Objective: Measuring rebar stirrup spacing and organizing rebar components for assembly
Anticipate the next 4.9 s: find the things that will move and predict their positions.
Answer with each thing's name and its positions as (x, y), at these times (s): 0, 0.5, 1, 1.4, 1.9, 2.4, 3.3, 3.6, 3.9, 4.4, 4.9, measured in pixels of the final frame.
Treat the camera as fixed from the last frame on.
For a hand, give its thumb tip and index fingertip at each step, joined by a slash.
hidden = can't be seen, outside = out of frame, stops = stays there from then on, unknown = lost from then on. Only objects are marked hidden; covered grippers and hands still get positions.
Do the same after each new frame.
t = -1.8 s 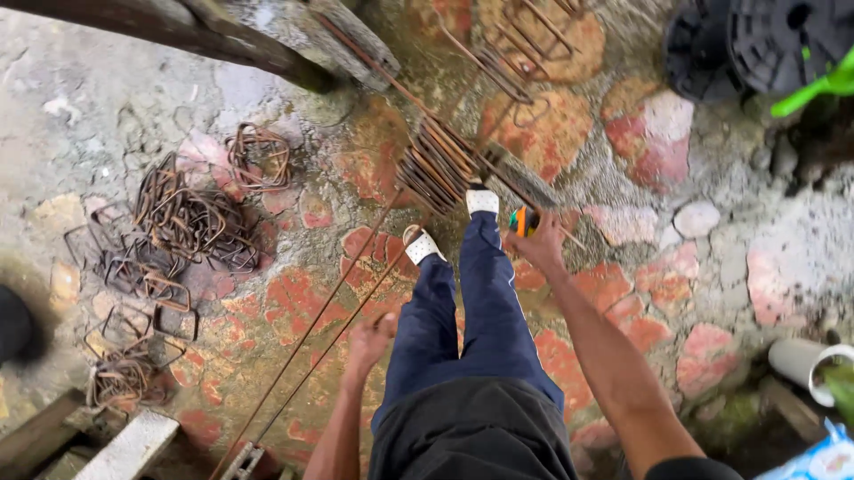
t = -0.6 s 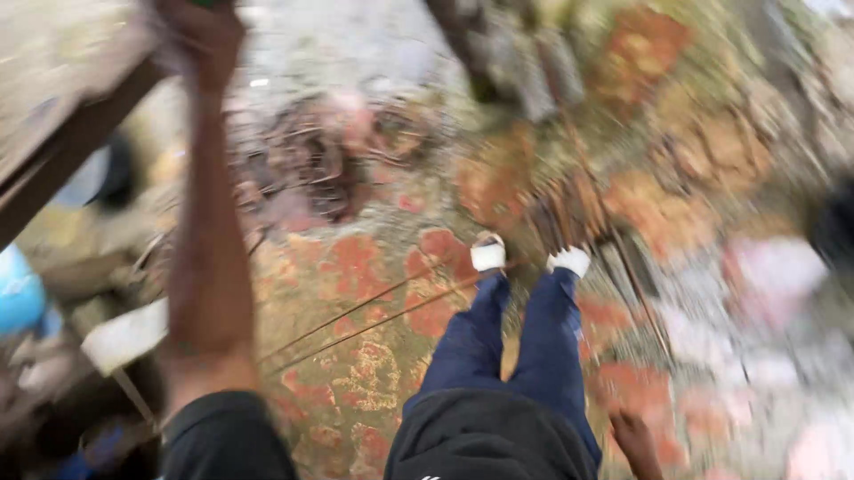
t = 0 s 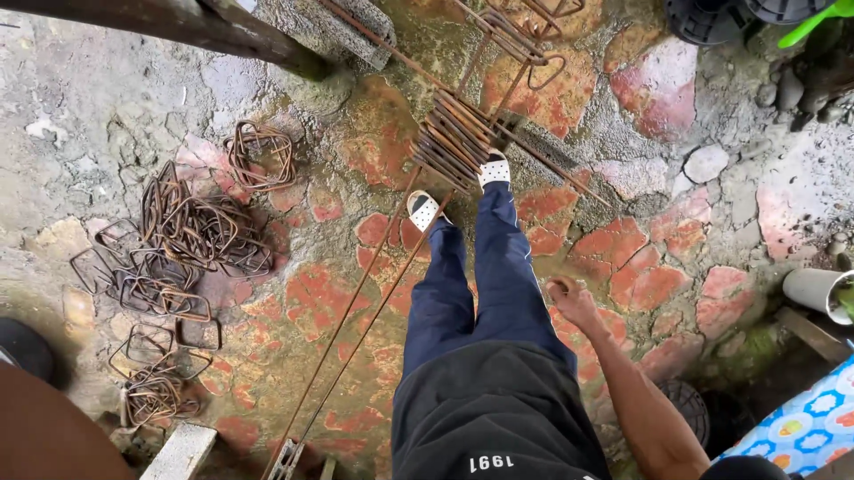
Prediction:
right hand: (545, 286)/(546, 281) (540, 237)/(539, 232) (465, 124)/(471, 103) (457, 121)/(464, 109) (460, 123)/(465, 115) (461, 124)/(466, 117) (465, 119)/(466, 105) (476, 112)/(478, 104) (473, 117)/(475, 110) (470, 117)/(472, 110) (467, 134)/(465, 128)

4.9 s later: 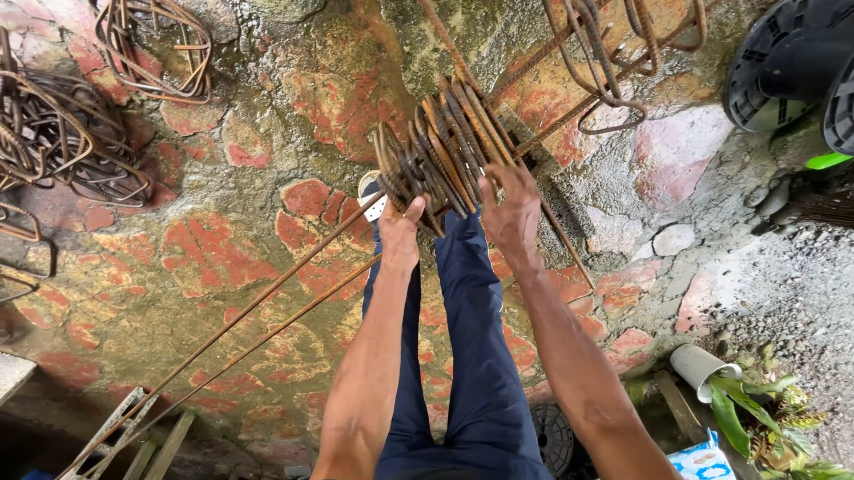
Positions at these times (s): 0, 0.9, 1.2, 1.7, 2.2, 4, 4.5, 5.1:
small bunch of rusty rebar stirrups: (400, 173) (274, 292) (265, 306) (271, 299) (297, 213) stops
thick bunch of rusty rebar stirrups: (446, 152) (472, 144) (472, 144) (472, 144) (464, 147) (328, 231) stops
left hand: (425, 199)/(412, 187) (295, 308)/(280, 305) (284, 312)/(266, 310) (248, 327)/(245, 330) (450, 200)/(440, 191) unknown
right hand: (487, 178)/(488, 168) (474, 281)/(474, 276) (471, 276)/(473, 270) (456, 219)/(473, 205) (467, 220)/(487, 210) (478, 312)/(487, 296) (518, 351)/(538, 336) (485, 385)/(494, 370)

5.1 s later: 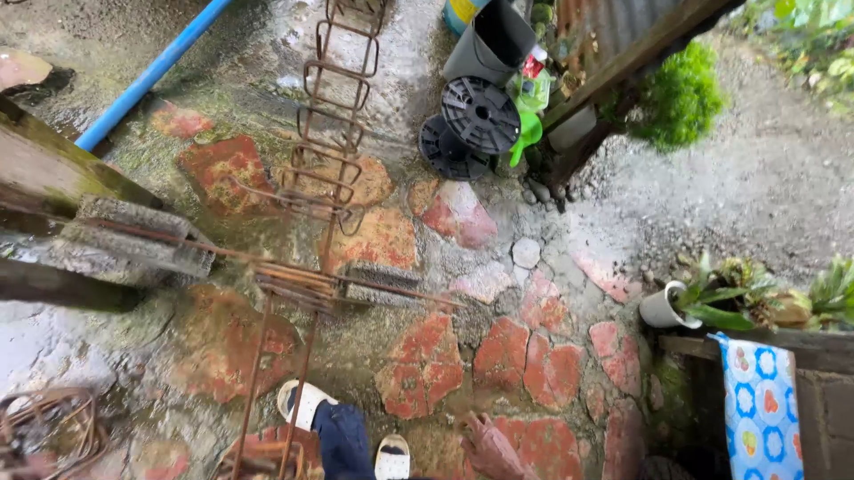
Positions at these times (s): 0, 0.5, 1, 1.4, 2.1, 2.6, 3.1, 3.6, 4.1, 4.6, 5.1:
thick bunch of rusty rebar stirrups: (267, 456) (267, 456) (267, 456) (267, 456) (267, 456) (263, 468) (262, 475) outside outside outside outside
left hand: (232, 437)/(239, 435) outside outside outside outside outside outside outside outside outside outside
right hand: (460, 436)/(460, 420) outside outside outside outside outside outside outside outside outside outside

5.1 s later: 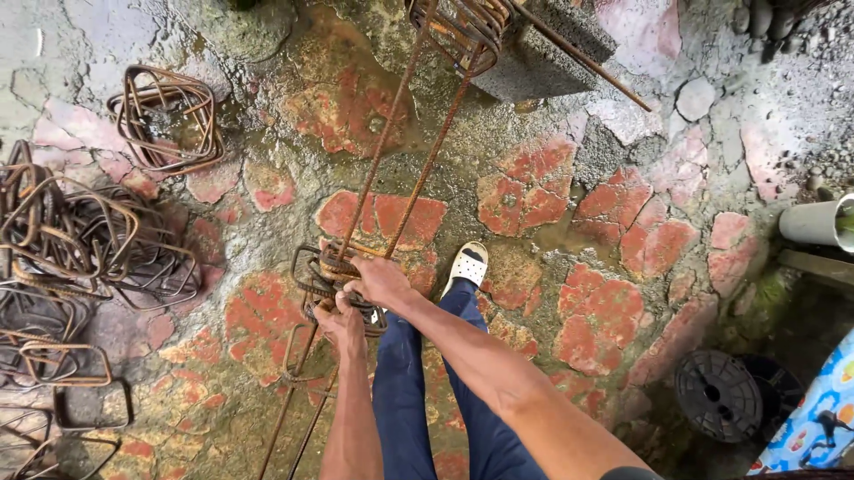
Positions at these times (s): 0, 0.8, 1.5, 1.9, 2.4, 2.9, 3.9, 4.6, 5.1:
thick bunch of rusty rebar stirrups: (339, 273) (355, 264) stops
small bunch of rusty rebar stirrups: (454, 32) (454, 32) (454, 32) (454, 32) (454, 32) (454, 32) (456, 34) (460, 30) (409, 142)
single rusty rebar stirrup: (306, 363) (337, 357) (328, 350) stops
left hand: (338, 294)/(331, 302) (339, 357)/(317, 357) (419, 224)/(411, 223) (444, 142)/(442, 151) (476, 84)/(474, 88) (468, 34)/(462, 43) (471, 18)/(446, 37) (465, 14)/(459, 21) (409, 137)/(406, 136)
right hand: (351, 290)/(354, 270) (611, 355)/(610, 349) (682, 279)/(668, 276) (666, 247)/(651, 257) (684, 168)/(672, 174) (665, 150)/(655, 156) (673, 137)/(665, 145) (655, 129)/(647, 139) (635, 116)/(624, 127)

